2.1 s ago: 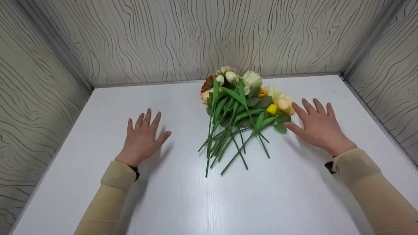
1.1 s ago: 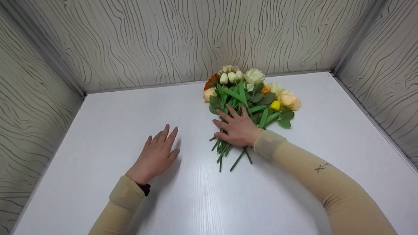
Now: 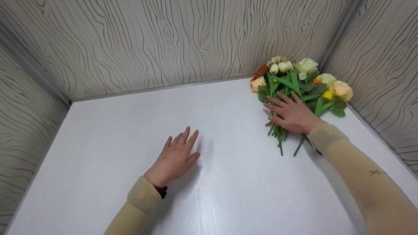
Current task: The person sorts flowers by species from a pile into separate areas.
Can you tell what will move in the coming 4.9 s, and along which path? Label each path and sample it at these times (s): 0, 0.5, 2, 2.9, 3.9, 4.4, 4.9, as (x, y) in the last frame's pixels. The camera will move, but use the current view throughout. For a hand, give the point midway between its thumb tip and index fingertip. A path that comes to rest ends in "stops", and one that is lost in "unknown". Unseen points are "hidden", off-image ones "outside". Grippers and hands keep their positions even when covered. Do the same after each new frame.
white tulip: hidden (292, 94) (238, 88) (199, 102) (95, 132) (98, 138) (102, 134)
white tulip: (272, 95) (269, 104) stops
bright yellow tulip: (317, 112) (310, 119) stops
left hand: (203, 148) (172, 132) (204, 123) (210, 122) (103, 145) (102, 150) (106, 140)
right hand: (272, 116) (316, 115) (257, 124) (219, 157) (227, 141) (227, 142) (233, 136)

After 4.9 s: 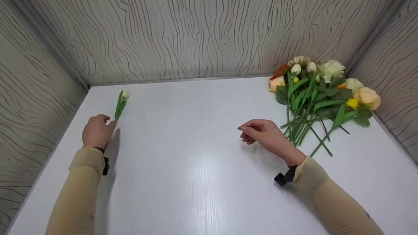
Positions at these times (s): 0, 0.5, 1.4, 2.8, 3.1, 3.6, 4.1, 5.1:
white tulip: (289, 105) (289, 105) (291, 107) (213, 109) (211, 107) (192, 105) (110, 113) (120, 121)
left hand: (119, 127) (188, 118) (231, 136) (224, 123) (221, 120) (199, 115) (116, 122) (123, 130)
right hand: (246, 135) (295, 117) (294, 122) (235, 154) (234, 159) (235, 149) (242, 140) (245, 140)

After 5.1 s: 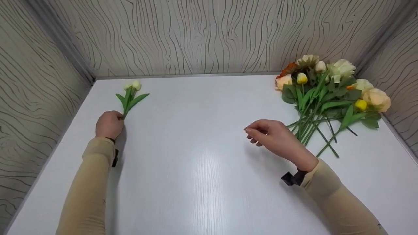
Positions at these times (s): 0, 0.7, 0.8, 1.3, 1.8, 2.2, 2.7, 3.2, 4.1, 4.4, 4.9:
white tulip: hidden (315, 98) (315, 98) (312, 101) (310, 102) (297, 102) (263, 101) (261, 106) (212, 106) (155, 106) (127, 116)
left hand: (127, 125) (195, 122) (211, 128) (255, 150) (254, 149) (252, 144) (252, 143) (251, 148) (210, 130) (155, 123) (127, 130)
right hand: (250, 138) (284, 118) (296, 113) (312, 116) (310, 110) (299, 108) (264, 112) (262, 114) (251, 122) stops

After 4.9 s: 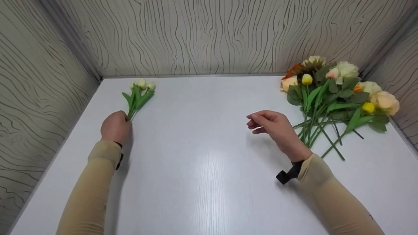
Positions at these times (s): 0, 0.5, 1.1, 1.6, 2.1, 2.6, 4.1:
pale yellow tulip: (306, 112) (306, 112) (306, 112) (305, 109) (274, 98) (263, 101) (138, 107)
left hand: (133, 128) (148, 119) (234, 134) (263, 146) (264, 142) (261, 144) (143, 127)
right hand: (255, 123) (261, 124) (314, 124) (310, 123) (278, 109) (265, 110) (255, 118)

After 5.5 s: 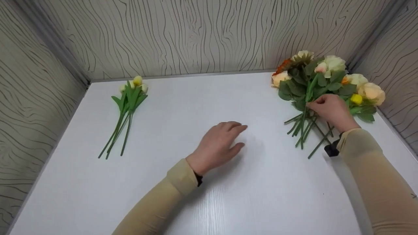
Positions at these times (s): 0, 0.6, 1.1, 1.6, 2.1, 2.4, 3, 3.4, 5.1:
pale pink tulip: (308, 102) (306, 102) (279, 95) (257, 94) (255, 97) (247, 99) (147, 109) (141, 113) (140, 112)
bright yellow tulip: (351, 111) (351, 111) (351, 111) (351, 111) (351, 111) (351, 111) (351, 111) (351, 111) (337, 120)
left hand: (249, 141) (271, 147) (264, 139) (255, 137) (254, 136) (242, 134) (145, 135) (136, 137) (273, 155)
right hand: (313, 114) (309, 117) (282, 103) (260, 105) (257, 107) (254, 109) (251, 110) (250, 112) (343, 126)

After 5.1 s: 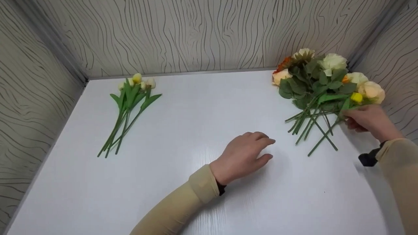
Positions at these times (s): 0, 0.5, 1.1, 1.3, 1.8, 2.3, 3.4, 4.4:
bright yellow tulip: (340, 119) (338, 119) (328, 97) (292, 90) (259, 88) (257, 91) (133, 109) (136, 108)
left hand: (275, 154) (275, 157) (268, 144) (262, 135) (252, 127) (250, 127) (138, 126) (180, 125)
right hand: (344, 124) (339, 125) (330, 103) (295, 99) (262, 97) (258, 100) (241, 111) (250, 110)

